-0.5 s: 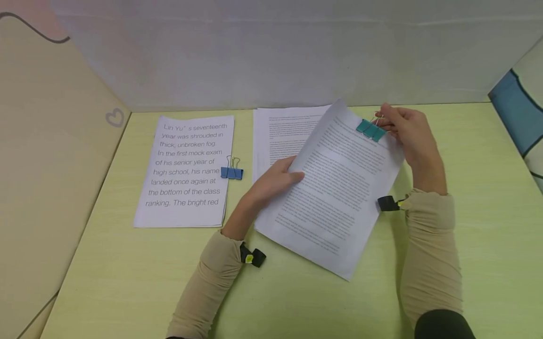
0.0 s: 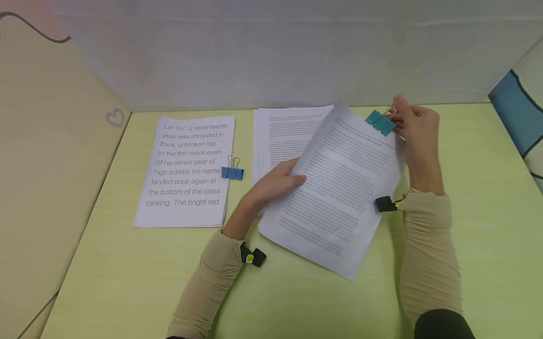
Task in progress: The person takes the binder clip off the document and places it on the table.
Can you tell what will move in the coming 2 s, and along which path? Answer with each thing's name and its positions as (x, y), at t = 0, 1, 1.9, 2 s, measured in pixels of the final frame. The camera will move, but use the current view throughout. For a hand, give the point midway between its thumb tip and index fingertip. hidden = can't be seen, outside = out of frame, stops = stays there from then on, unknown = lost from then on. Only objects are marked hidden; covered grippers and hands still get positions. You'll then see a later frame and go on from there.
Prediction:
teal binder clip: (381, 122) (403, 116) (415, 113) (416, 113)
right hand: (391, 101) (419, 98) (427, 90) (425, 90)

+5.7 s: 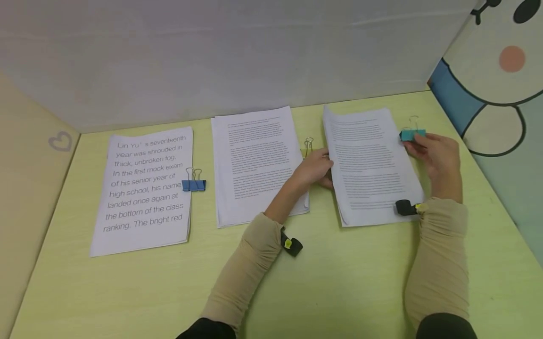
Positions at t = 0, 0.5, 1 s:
left hand: (336, 160) (326, 152) (328, 148)

